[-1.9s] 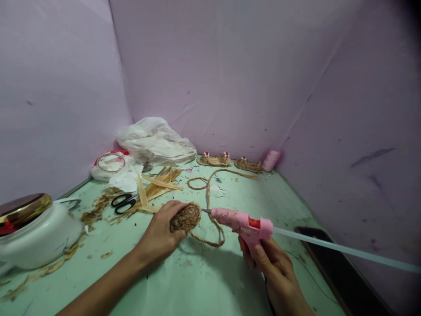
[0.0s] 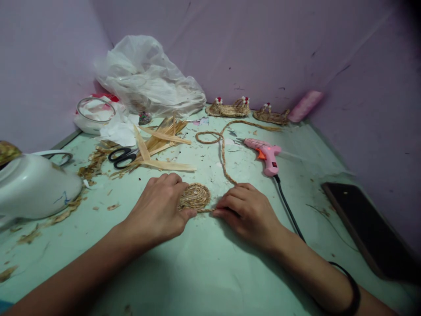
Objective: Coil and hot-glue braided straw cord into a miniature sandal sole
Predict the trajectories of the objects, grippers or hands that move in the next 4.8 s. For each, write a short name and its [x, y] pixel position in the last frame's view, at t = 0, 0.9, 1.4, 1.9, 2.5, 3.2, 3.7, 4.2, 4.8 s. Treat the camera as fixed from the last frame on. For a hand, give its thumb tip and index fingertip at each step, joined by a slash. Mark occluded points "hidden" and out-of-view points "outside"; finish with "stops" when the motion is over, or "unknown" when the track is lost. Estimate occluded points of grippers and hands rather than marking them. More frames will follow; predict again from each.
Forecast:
coiled braided straw sole: [195, 197] [196, 199] [197, 198] [198, 199] [199, 199] [194, 199] [193, 198] [191, 198] [187, 202]
left hand: [195, 209]/[190, 195] [196, 208]/[192, 199] [197, 209]/[195, 197] [196, 210]/[196, 197] [197, 212]/[196, 196] [185, 212]/[192, 196] [190, 210]/[191, 199] [189, 210]/[192, 204] [190, 209]/[194, 203]
right hand: [214, 209]/[218, 210] [217, 192]/[217, 196] [218, 190]/[218, 191] [216, 189]/[217, 191] [217, 188]/[220, 190] [208, 212]/[205, 211] [200, 212]/[196, 211] [197, 212]/[191, 216] [197, 211]/[186, 214]

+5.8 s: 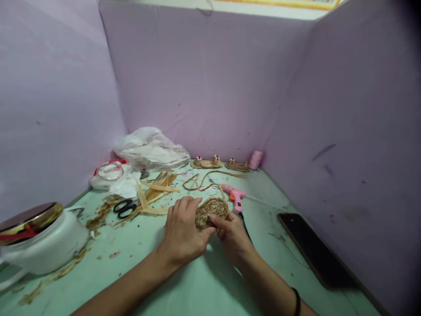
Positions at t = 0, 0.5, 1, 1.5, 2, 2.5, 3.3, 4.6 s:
coiled braided straw sole: [212, 212] [223, 205] [208, 204] [211, 197] [196, 209] [200, 213] [197, 207] [192, 202]
left hand: [204, 221]/[200, 200] [215, 217]/[212, 215] [209, 212]/[207, 210] [204, 209]/[204, 203] [197, 213]/[198, 209] [195, 208]/[192, 218] [203, 217]/[202, 218] [197, 212]/[195, 214]
right hand: [209, 215]/[210, 208] [225, 203]/[221, 200] [220, 211]/[214, 199] [220, 206]/[222, 200] [212, 213]/[210, 207] [211, 213]/[211, 210] [211, 212]/[213, 204] [216, 206]/[213, 210]

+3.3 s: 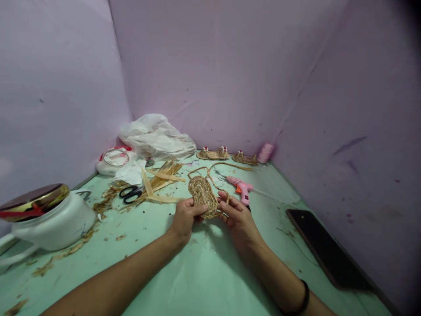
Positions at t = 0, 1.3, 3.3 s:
coiled braided straw sole: [203, 197] [199, 191] [194, 187]
left hand: [210, 207]/[208, 208] [204, 201]/[201, 204] [197, 199]/[192, 198]
right hand: [219, 203]/[220, 195] [224, 196]/[220, 201] [242, 202]/[249, 208]

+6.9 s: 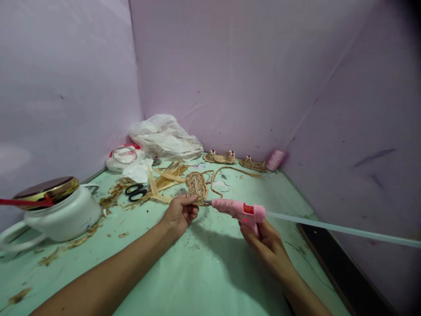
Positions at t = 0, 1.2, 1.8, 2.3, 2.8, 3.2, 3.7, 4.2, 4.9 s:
coiled braided straw sole: [196, 187] [203, 210] [202, 205] stops
pink hot glue gun: [243, 212] [258, 201] hidden hidden [244, 215] [245, 214] [250, 195] [220, 185] [228, 195]
long translucent glue stick: [342, 229] [344, 221] hidden hidden [389, 262] [388, 250] [308, 227] [299, 224] [299, 231]
left hand: [198, 197]/[193, 197] [203, 211]/[185, 213] [318, 244]/[313, 242] [312, 244]/[311, 251] [308, 244]/[307, 248] [306, 242]/[310, 243] [247, 211]/[238, 217] [226, 209]/[226, 210] [233, 219]/[234, 217]
right hand: [242, 225]/[239, 225] [252, 212]/[244, 212] unknown

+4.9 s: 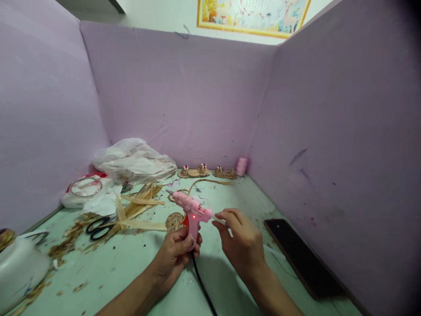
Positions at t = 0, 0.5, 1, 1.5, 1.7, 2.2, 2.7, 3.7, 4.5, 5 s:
coiled braided straw sole: [174, 224] [174, 224] [174, 224] [176, 232] [179, 228] [163, 216] [162, 215] [162, 215] stops
pink hot glue gun: [193, 212] [194, 212] [198, 211] [214, 211] [209, 215] [196, 229] [192, 237] [198, 231] [199, 228] [201, 225]
long translucent glue stick: [250, 233] [256, 237] [266, 250] [284, 229] [271, 231] [267, 238] [263, 243] [267, 239] [271, 238] [272, 234]
left hand: [197, 236]/[202, 233] [199, 240]/[203, 240] [204, 238]/[206, 247] [176, 228]/[164, 237] [179, 230]/[169, 232] [162, 219]/[163, 212] [164, 217]/[162, 212] [164, 217]/[164, 210] [165, 219]/[167, 209] [165, 221]/[167, 210]
right hand: [220, 217]/[215, 218] [219, 217]/[216, 221] [199, 227]/[196, 233] [217, 215]/[211, 219] [213, 218]/[207, 222] [209, 237]/[200, 244] [205, 248]/[199, 256] [209, 241]/[207, 255] [211, 236]/[209, 252] [212, 233]/[210, 252]

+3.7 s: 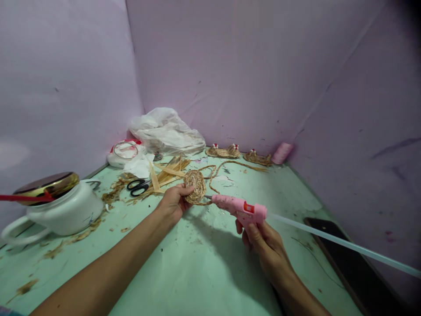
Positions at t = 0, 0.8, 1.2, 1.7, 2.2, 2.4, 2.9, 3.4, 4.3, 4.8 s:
coiled braided straw sole: [193, 187] [195, 188] [196, 189] [197, 195] [184, 224] [183, 223] [187, 224] stops
pink hot glue gun: [244, 211] [249, 208] [249, 206] [256, 200] [256, 192] [235, 198] stops
long translucent glue stick: [343, 242] [355, 244] [355, 239] [358, 230] [303, 204] [299, 206] [290, 208] stops
left hand: [195, 189]/[195, 182] [196, 191]/[198, 182] [196, 193]/[198, 183] [197, 198]/[199, 192] [185, 217]/[172, 231] [183, 205]/[176, 214] [186, 233]/[187, 231] [184, 233]/[185, 233] [185, 233]/[183, 235] [189, 232]/[188, 235]
right hand: [247, 223]/[239, 234] [251, 219]/[243, 232] [251, 216]/[244, 233] [258, 208]/[244, 220] [262, 190]/[267, 203] [233, 201]/[233, 206] [198, 245]/[201, 249] [198, 236]/[201, 241] [199, 224]/[201, 228] [200, 223]/[206, 226]

